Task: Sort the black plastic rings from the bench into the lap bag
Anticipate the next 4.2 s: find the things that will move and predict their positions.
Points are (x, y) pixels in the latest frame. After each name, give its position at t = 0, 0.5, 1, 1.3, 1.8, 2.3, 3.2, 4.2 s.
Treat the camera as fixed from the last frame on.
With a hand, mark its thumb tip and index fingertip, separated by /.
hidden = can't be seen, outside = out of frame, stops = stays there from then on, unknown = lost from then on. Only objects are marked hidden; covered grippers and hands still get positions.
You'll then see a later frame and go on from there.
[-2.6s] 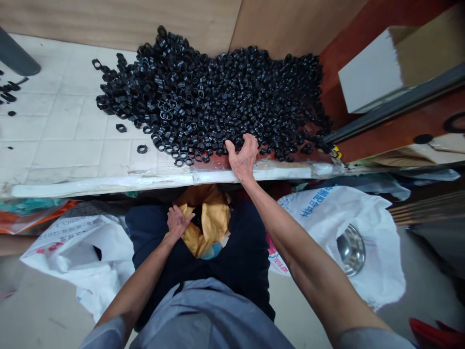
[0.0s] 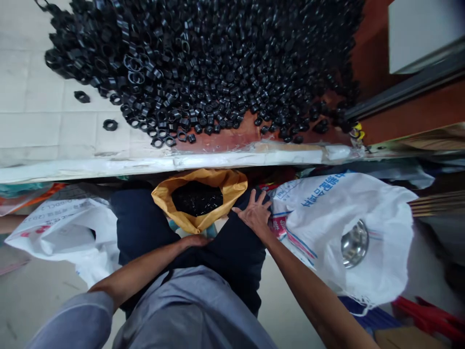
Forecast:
right hand: (234, 204)/(256, 189) (236, 195)/(254, 182) (233, 192)/(248, 180) (231, 191)/(246, 180) (259, 184)/(269, 173) (218, 130)/(248, 110) (219, 121)/(240, 110) (216, 148)/(207, 140)

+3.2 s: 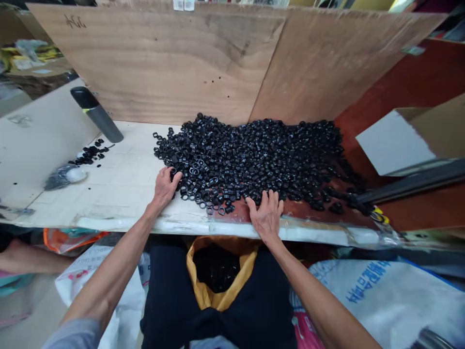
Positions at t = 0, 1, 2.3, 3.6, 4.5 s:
left hand: (178, 173)/(174, 167) (219, 215)/(216, 214) (225, 225)/(227, 216) (223, 220)/(224, 213) (222, 221)/(223, 213)
right hand: (249, 199)/(264, 192) (247, 220)/(240, 213) (231, 224)/(230, 217) (227, 217)/(227, 209) (226, 219)/(225, 214)

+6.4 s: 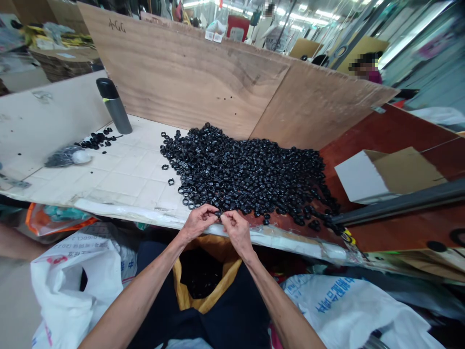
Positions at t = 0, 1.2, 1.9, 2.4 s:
left hand: (217, 217)/(218, 212) (223, 219)/(225, 213) (227, 220)/(226, 212) (228, 221)/(231, 215)
right hand: (221, 217)/(220, 216) (236, 215)/(236, 210) (232, 218)/(231, 214) (231, 219)/(231, 215)

